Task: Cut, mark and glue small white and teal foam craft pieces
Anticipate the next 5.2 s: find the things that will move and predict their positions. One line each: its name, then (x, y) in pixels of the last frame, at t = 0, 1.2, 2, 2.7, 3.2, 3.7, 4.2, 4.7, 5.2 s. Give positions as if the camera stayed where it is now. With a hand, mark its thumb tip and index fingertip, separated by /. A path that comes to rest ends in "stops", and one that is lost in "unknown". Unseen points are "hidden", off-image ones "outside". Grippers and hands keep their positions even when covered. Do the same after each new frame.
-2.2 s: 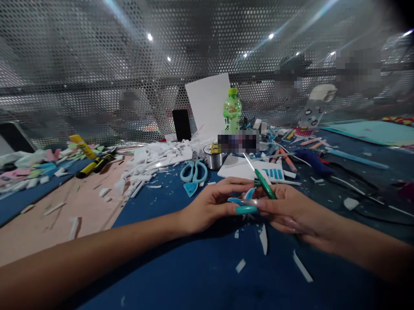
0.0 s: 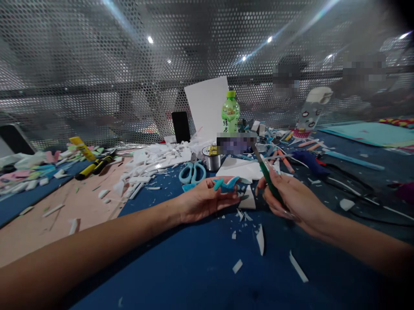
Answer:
small teal and white foam piece: (229, 184) (229, 186) (229, 192) (231, 193) (232, 195) (232, 198) (231, 185) (230, 182) (230, 187)
green-handled craft knife: (267, 177) (264, 187) (253, 191) (253, 191) (253, 192) (251, 194) (264, 182) (268, 177) (263, 186)
left hand: (223, 189)/(237, 181) (232, 199)/(237, 182) (234, 208)/(235, 188) (235, 209)/(239, 190) (236, 210)/(239, 191) (237, 212)/(241, 196) (235, 195)/(237, 180) (226, 189)/(234, 178) (235, 199)/(237, 182)
right hand: (266, 168)/(262, 189) (260, 179)/(261, 203) (256, 192)/(262, 211) (254, 191)/(261, 211) (254, 193)/(261, 213) (251, 196)/(258, 214) (262, 176)/(260, 199) (268, 170)/(263, 192) (261, 179)/(261, 205)

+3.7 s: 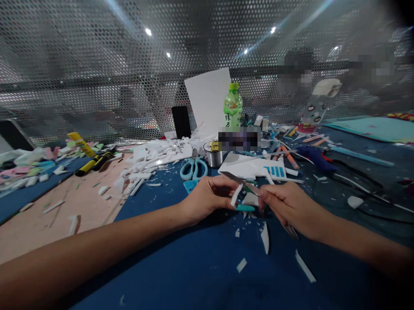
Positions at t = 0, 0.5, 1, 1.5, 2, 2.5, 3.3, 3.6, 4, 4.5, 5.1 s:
small teal and white foam piece: (236, 195) (235, 182) (234, 179) (234, 183) (234, 185) (233, 185) (234, 186) (234, 187) (233, 185) (234, 185) (235, 190)
green-handled craft knife: (256, 191) (270, 178) (274, 174) (269, 183) (259, 186) (259, 186) (258, 188) (258, 188) (259, 186) (259, 187) (256, 191)
left hand: (242, 209)/(245, 193) (239, 192)/(241, 177) (230, 185)/(237, 174) (239, 197)/(241, 179) (239, 201)/(240, 181) (238, 202)/(241, 182) (239, 202)/(240, 184) (238, 202)/(239, 183) (239, 200)/(240, 181) (238, 202)/(239, 182) (240, 204)/(240, 186)
right hand: (256, 193)/(263, 212) (268, 172)/(265, 196) (274, 166)/(268, 189) (267, 176)/(266, 202) (261, 184)/(264, 208) (262, 186)/(266, 210) (259, 187)/(264, 212) (260, 186)/(264, 212) (262, 184)/(263, 209) (262, 185)/(265, 210) (259, 187)/(265, 213)

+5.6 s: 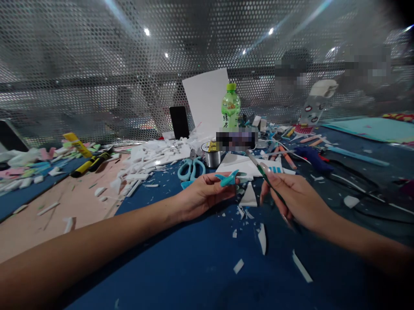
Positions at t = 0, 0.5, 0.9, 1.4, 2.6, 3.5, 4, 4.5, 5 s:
small teal and white foam piece: (230, 179) (230, 181) (229, 186) (230, 186) stops
green-handled craft knife: (267, 179) (276, 170) (275, 171) (268, 170) (246, 200) stops
left hand: (230, 188)/(233, 177) (230, 190)/(237, 175) (229, 193)/(240, 184) (233, 201)/(242, 182) (231, 200)/(230, 182) (232, 200)/(230, 184) (233, 201)/(229, 183) (233, 201)/(231, 183) (235, 202)/(231, 188)
right hand: (266, 172)/(264, 197) (275, 161)/(269, 185) (275, 162)/(267, 184) (273, 178)/(267, 189) (254, 201)/(252, 201) stops

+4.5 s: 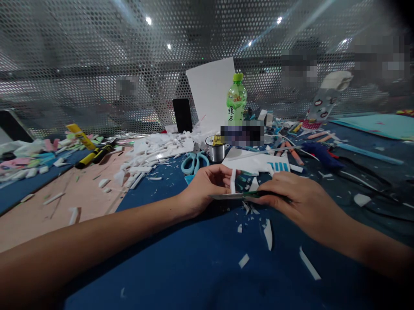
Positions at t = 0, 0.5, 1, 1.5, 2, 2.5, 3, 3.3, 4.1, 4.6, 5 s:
green-handled craft knife: (250, 195) (250, 196) (257, 182) (281, 167) (278, 169) (275, 169) (263, 175) (260, 180) (257, 184) (258, 185) (256, 188)
left hand: (239, 195)/(237, 177) (241, 196)/(236, 182) (244, 199)/(243, 180) (239, 185)/(251, 181) (238, 185)/(252, 185) (235, 181)/(245, 184) (233, 172)/(233, 182) (240, 188)/(229, 189) (245, 196)/(234, 194) (245, 196)/(234, 196) (246, 199)/(239, 198)
right hand: (261, 198)/(257, 196) (259, 198)/(257, 196) (268, 184)/(270, 197) (281, 158)/(277, 184) (279, 162)/(276, 186) (279, 172)/(273, 195) (274, 181)/(276, 209) (271, 185)/(276, 209) (268, 186)/(272, 209) (268, 189)/(271, 210) (265, 190)/(269, 212)

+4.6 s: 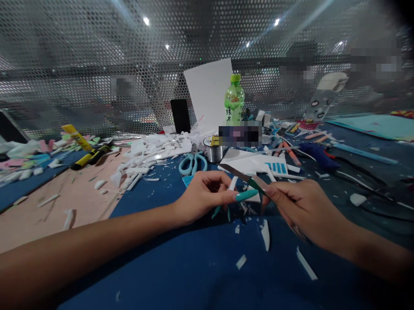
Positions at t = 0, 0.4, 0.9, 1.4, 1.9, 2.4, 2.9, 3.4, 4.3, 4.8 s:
small teal and white foam piece: (233, 184) (236, 188) (235, 182) (230, 186) (237, 197) (239, 203) (239, 188) (233, 184) (231, 177) (233, 179)
green-handled craft knife: (255, 186) (253, 189) (262, 176) (278, 165) (268, 178) (263, 185) (276, 168) (270, 169) (269, 170) (258, 181)
left hand: (242, 197)/(231, 197) (243, 200)/(237, 199) (242, 189)/(238, 195) (232, 170)/(237, 192) (244, 181)/(240, 209) (246, 185)/(241, 217) (247, 195)/(246, 194) (241, 196)/(241, 184) (237, 190)/(236, 180) (237, 188)/(232, 183)
right hand: (265, 189)/(268, 211) (262, 191)/(266, 213) (270, 179)/(268, 203) (272, 169)/(269, 185) (254, 192)/(253, 191) (253, 198)/(259, 208) (271, 174)/(275, 191) (275, 179)/(265, 178) (276, 178)/(270, 187) (263, 187)/(266, 196)

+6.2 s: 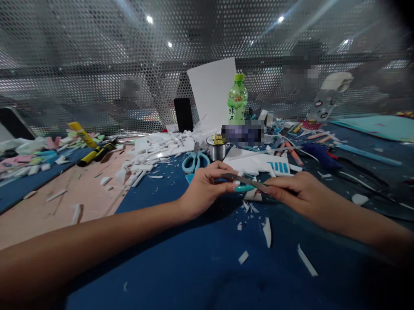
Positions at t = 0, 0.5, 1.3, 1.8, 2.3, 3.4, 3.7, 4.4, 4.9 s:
small teal and white foam piece: (237, 183) (238, 176) (236, 176) (236, 177) (236, 178) (236, 179) (236, 179) (229, 171) (232, 175)
green-handled craft knife: (257, 185) (260, 189) (272, 171) (274, 171) (277, 171) (278, 171) (277, 171) (293, 161) (290, 161)
left hand: (240, 188)/(243, 183) (239, 188)/(242, 178) (240, 187)/(241, 170) (239, 188)/(235, 174) (241, 190)/(236, 174) (239, 193)/(233, 175) (240, 193)/(234, 177) (233, 181)/(229, 168) (231, 187)/(233, 176)
right hand: (265, 191)/(263, 201) (264, 194)/(261, 204) (263, 173)/(264, 187) (265, 179)/(266, 190) (264, 181)/(251, 180) (264, 182)/(252, 178) (265, 182)/(252, 179) (276, 168)/(269, 167) (273, 168)/(269, 166)

